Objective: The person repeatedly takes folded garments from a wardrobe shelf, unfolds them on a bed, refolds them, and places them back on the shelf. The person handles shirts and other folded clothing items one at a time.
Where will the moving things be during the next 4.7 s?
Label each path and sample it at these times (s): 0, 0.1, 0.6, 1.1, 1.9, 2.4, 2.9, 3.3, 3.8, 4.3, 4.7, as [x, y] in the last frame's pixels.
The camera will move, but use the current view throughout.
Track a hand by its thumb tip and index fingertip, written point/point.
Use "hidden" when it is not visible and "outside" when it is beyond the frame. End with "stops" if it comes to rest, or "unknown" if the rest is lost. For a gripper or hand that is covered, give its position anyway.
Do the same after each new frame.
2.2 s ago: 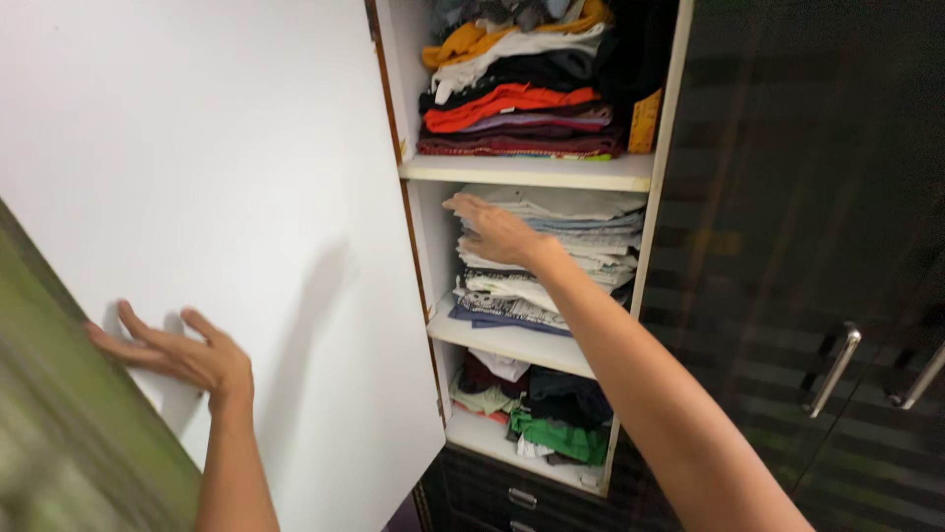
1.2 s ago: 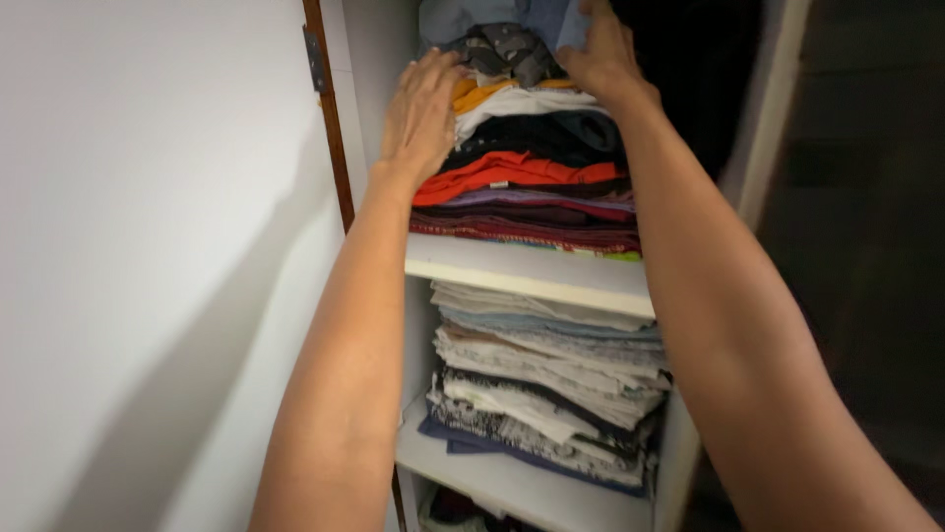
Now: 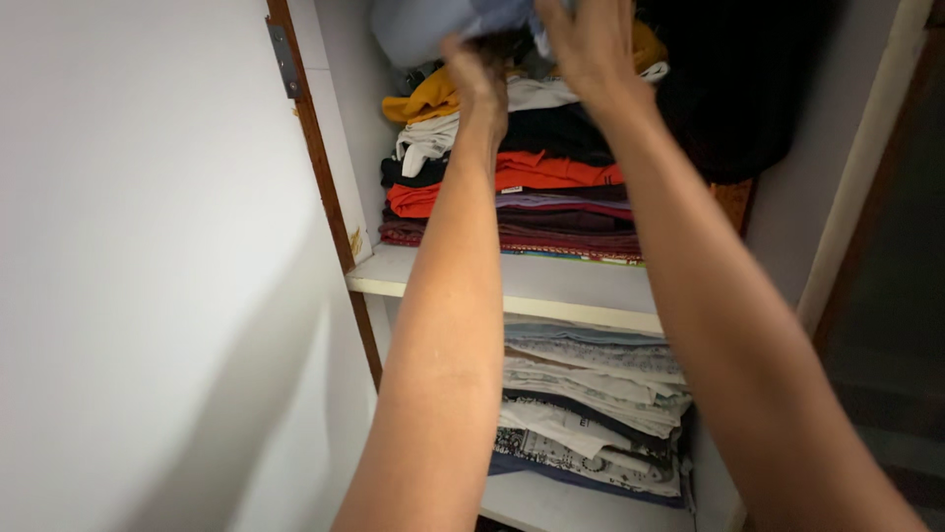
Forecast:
light blue garment with darker blue band: [461, 18] [459, 35] [492, 181] outside hidden hidden hidden hidden hidden hidden hidden
grey camouflage garment: [517, 56] [517, 56] [517, 56] [517, 56] [517, 56] [517, 56] [517, 56] [517, 56] [517, 56] [517, 56] [500, 38]
left hand: [457, 32]/[479, 20] [424, 50]/[461, 34] [429, 164]/[470, 144] outside unknown
right hand: outside [533, 41]/[539, 9] [536, 156]/[537, 140] outside/[514, 472] outside outside outside outside [565, 318]/[551, 281] [538, 96]/[536, 44] [501, 88]/[503, 3]

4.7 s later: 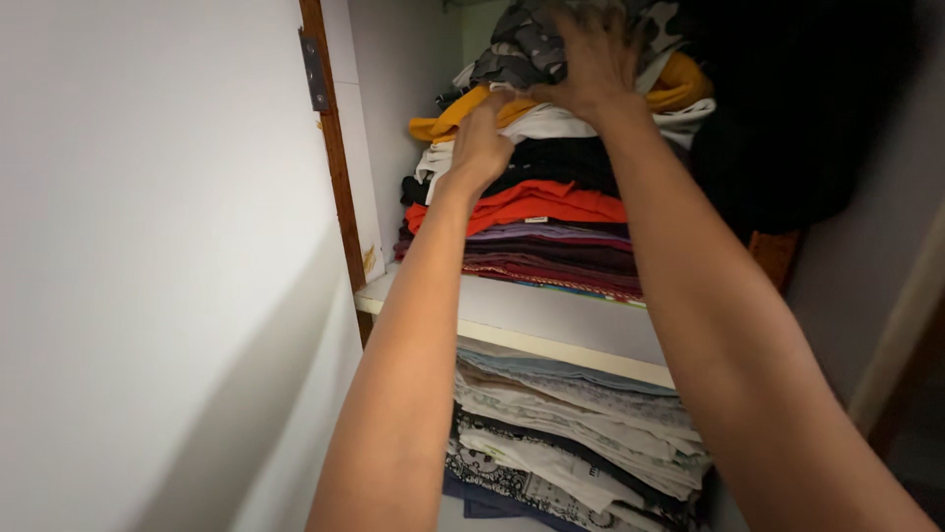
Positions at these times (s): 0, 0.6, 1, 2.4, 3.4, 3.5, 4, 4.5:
grey camouflage garment: [546, 44] [522, 61] [509, 70] [442, 290] hidden hidden hidden hidden
left hand: [499, 137]/[508, 91] [503, 124]/[511, 71] [480, 108]/[492, 103] [425, 323]/[426, 296] unknown

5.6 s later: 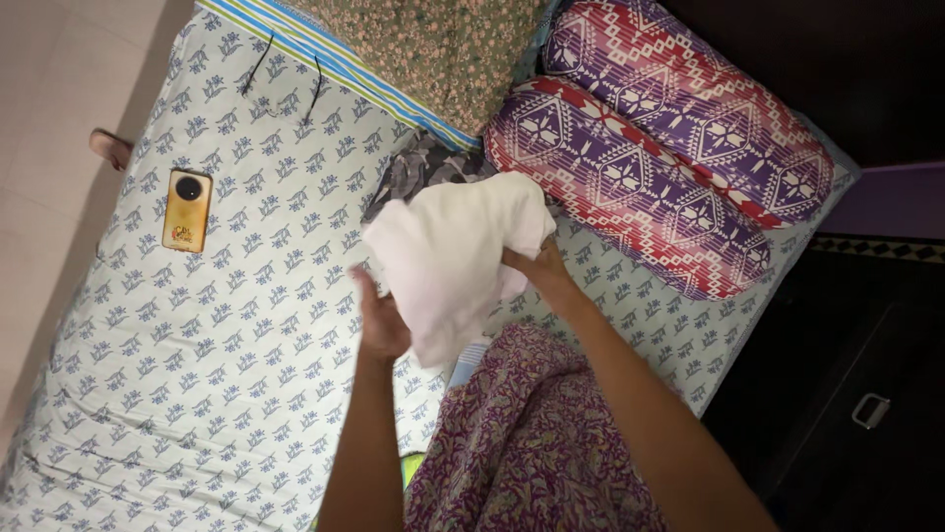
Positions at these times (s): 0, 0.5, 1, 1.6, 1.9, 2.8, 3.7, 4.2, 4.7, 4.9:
small white folded garment: [455, 259] [452, 259] [469, 211] [465, 219] stops
left hand: [402, 285]/[435, 261] [415, 249]/[424, 245] [379, 211]/[354, 197] [471, 215]/[461, 184] outside unknown
right hand: [499, 256]/[515, 230] [504, 253]/[525, 238] [541, 240]/[571, 231] [623, 240]/[651, 205] outside unknown

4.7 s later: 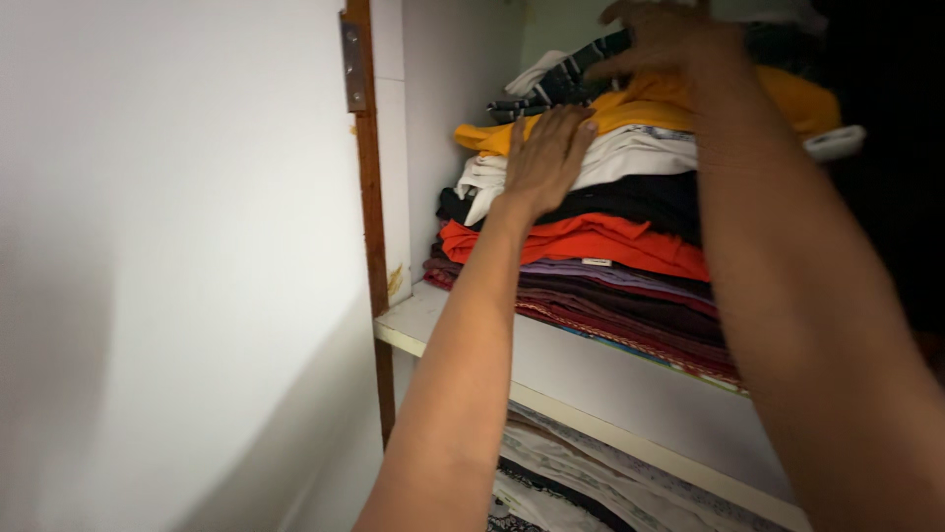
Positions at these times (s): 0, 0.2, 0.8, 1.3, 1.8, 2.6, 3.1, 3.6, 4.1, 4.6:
pale pink folded shorts: [534, 72] [534, 72] [537, 48] [539, 32] [553, 118] [617, 493] hidden hidden hidden hidden
dark green striped shirt: [583, 71] [567, 75] [560, 73] [555, 71] [531, 46] outside hidden hidden hidden hidden
left hand: [590, 126]/[586, 110] [591, 132]/[587, 111] [550, 121]/[514, 98] [539, 146]/[529, 90] [557, 83]/[558, 78] [388, 425]/[417, 363] unknown
right hand: [584, 97]/[603, 23] [574, 110]/[589, 42] unknown

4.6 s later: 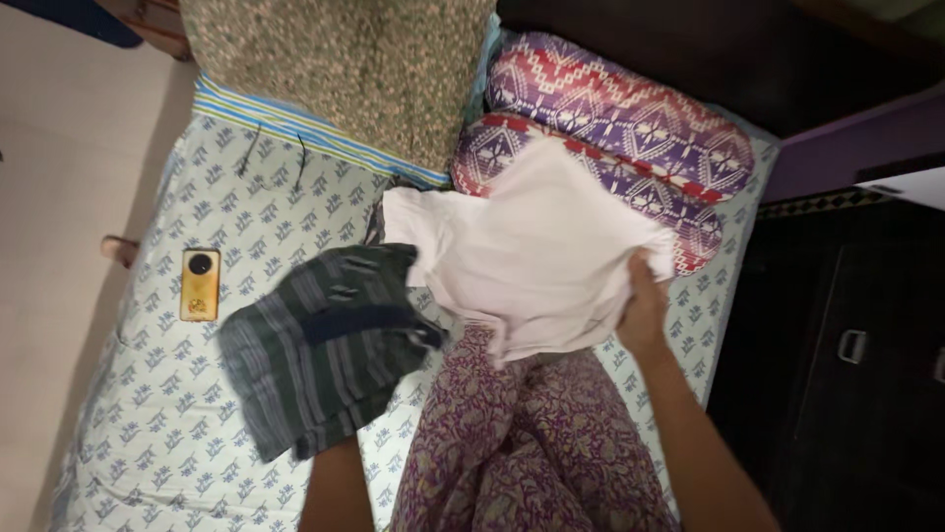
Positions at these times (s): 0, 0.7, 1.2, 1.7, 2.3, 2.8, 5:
pale pink folded shorts: [546, 254] [478, 202] stops
dark green striped shirt: [328, 347] [327, 365] [420, 299] [446, 245] stops
left hand: [355, 316]/[360, 306] [313, 367]/[311, 362] [366, 287]/[363, 279] [333, 347]/[326, 336] [540, 122]/[536, 110] unknown
right hand: [632, 256]/[617, 239] [423, 286]/[427, 268] [514, 303]/[513, 281] [558, 252]/[579, 234] [635, 162]/[643, 142] unknown

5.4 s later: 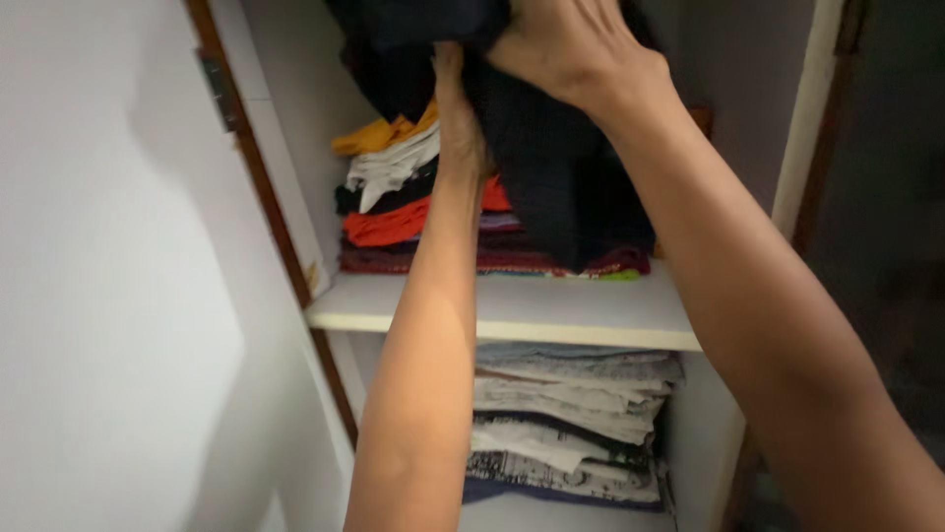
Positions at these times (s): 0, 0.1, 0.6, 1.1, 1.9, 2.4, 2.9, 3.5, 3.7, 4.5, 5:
black garment: [524, 111] [492, 147] hidden hidden hidden hidden hidden hidden hidden hidden hidden
left hand: [446, 57]/[475, 21] [407, 101]/[442, 70] outside unknown
right hand: [499, 33]/[512, 16] [448, 93]/[446, 38] outside/[300, 509] outside unknown

